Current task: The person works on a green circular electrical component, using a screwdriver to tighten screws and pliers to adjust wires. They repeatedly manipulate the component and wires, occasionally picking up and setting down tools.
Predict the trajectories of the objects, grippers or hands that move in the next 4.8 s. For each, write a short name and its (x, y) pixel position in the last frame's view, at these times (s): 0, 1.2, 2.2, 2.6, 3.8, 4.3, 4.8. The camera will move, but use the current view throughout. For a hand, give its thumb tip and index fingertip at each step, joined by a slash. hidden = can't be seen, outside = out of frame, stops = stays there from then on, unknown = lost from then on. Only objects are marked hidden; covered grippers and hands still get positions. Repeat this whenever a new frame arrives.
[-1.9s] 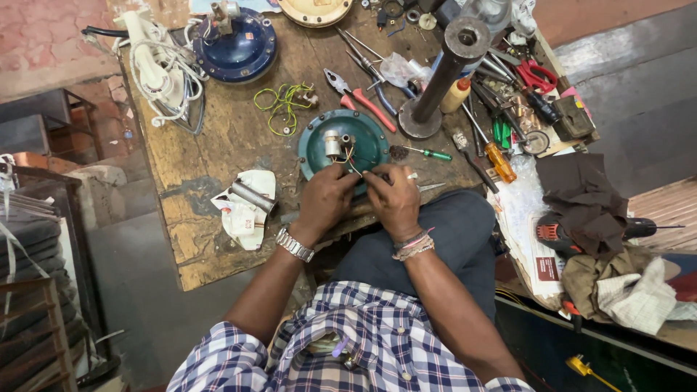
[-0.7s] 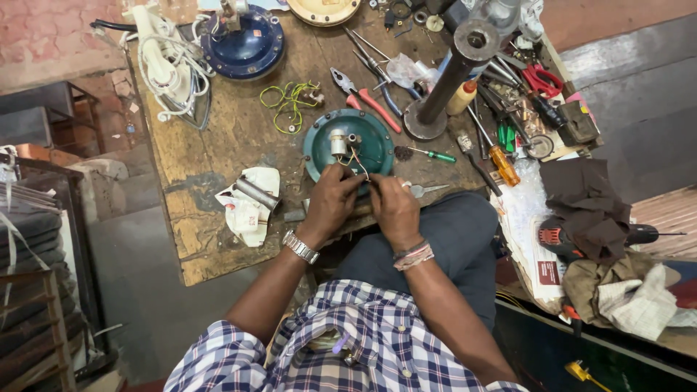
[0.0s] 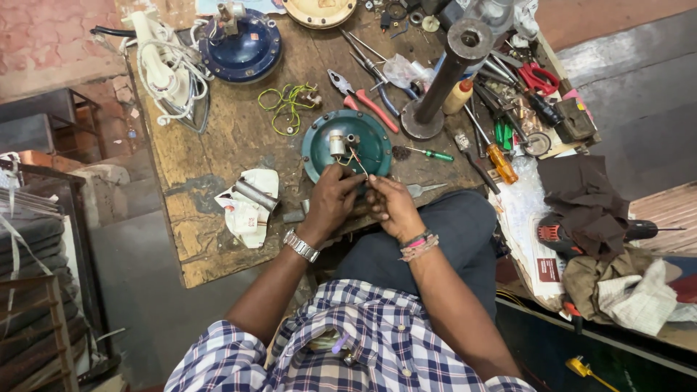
right hand: (369, 183)/(369, 181) (366, 195)/(371, 185) (367, 190)/(373, 183) (369, 184)/(372, 181) (375, 180)/(376, 177) (396, 171)/(394, 173) (377, 178)/(376, 165)

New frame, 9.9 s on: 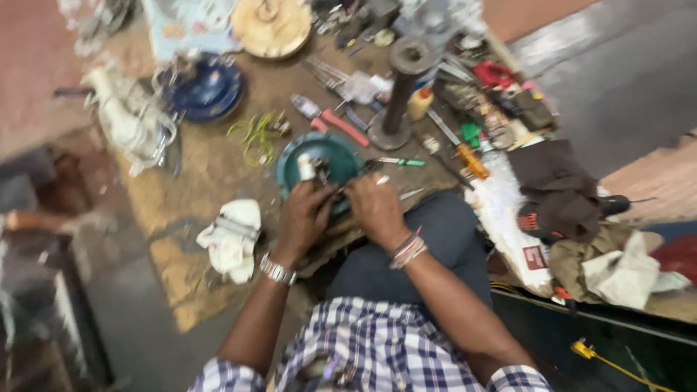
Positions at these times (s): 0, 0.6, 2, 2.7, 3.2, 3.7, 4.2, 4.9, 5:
left hand: (329, 198)/(332, 183) (333, 178)/(330, 172) (343, 193)/(344, 185) (344, 189)/(345, 183) (341, 183)/(341, 176) stops
right hand: (350, 192)/(351, 187) (356, 178)/(355, 162) (352, 195)/(352, 189) (353, 186)/(355, 182) (362, 168)/(359, 175) (354, 178)/(351, 169) (348, 174)/(353, 173) (351, 184)/(347, 176) (350, 183)/(347, 176)

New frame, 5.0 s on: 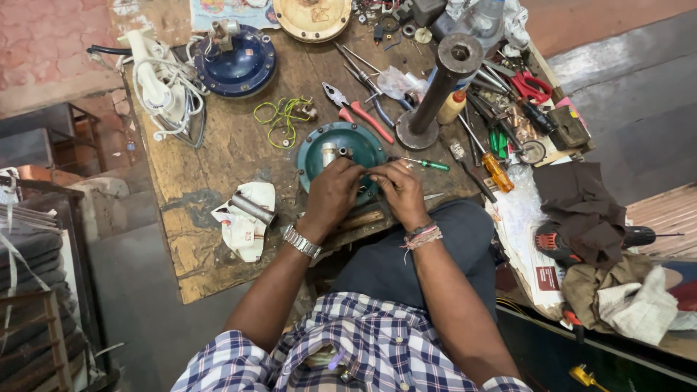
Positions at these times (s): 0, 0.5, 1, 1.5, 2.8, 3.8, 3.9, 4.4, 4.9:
small green-handled screwdriver: (427, 163) (427, 163) (427, 163) (427, 163) (427, 163) (426, 161) (425, 156) (379, 175) (379, 171)
left hand: (361, 177)/(363, 170) (360, 178)/(361, 169) (332, 168)/(325, 156) (332, 161)/(331, 148) (348, 165)/(343, 161) stops
right hand: (373, 176)/(371, 169) (372, 180)/(372, 171) (399, 171)/(400, 161) (386, 172)/(387, 163) (384, 169)/(384, 161) (432, 164)/(431, 152) (427, 162)/(430, 150) (384, 174)/(384, 173) (384, 171)/(382, 170)

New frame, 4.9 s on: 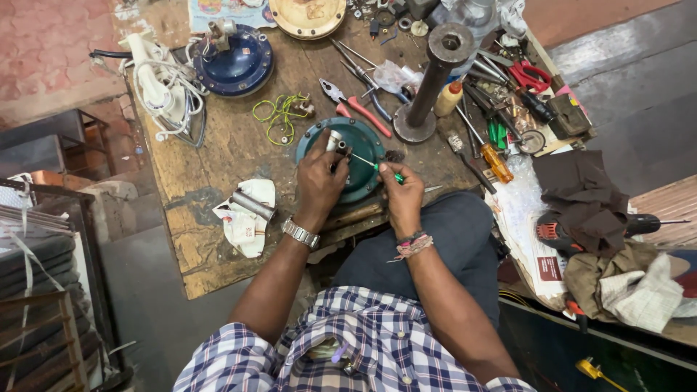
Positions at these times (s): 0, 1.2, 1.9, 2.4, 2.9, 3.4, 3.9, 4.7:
right hand: (383, 167)/(381, 165) (397, 164)/(381, 175) (395, 165)/(376, 166) (391, 167)/(377, 163) (386, 168)/(377, 166) (384, 172)/(386, 155) (381, 173)/(391, 154) (384, 171)/(387, 161)

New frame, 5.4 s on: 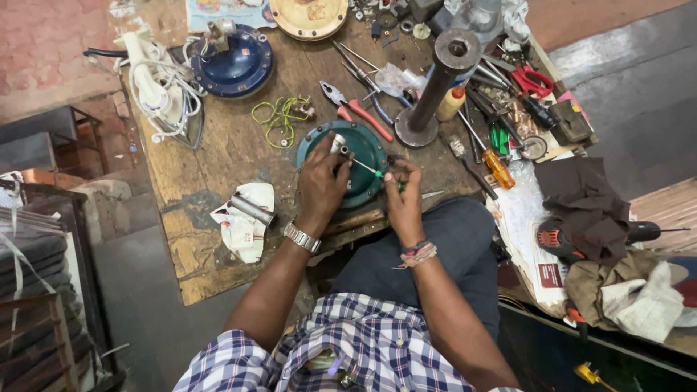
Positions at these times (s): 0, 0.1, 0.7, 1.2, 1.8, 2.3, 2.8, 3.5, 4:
left hand: (347, 166)/(343, 162) (348, 163)/(344, 160) (353, 160)/(347, 159) (351, 166)/(348, 163) (353, 169)/(351, 162) (352, 169)/(350, 163) (353, 168)/(351, 161) (351, 170)/(349, 166) (320, 161)/(317, 157)
right hand: (389, 180)/(397, 166) (389, 174)/(395, 162) (380, 180)/(386, 169) (375, 183)/(376, 174) (373, 178)/(370, 165) (369, 181)/(366, 166) (368, 185)/(364, 170) (386, 181)/(386, 171) (379, 179)/(385, 175)

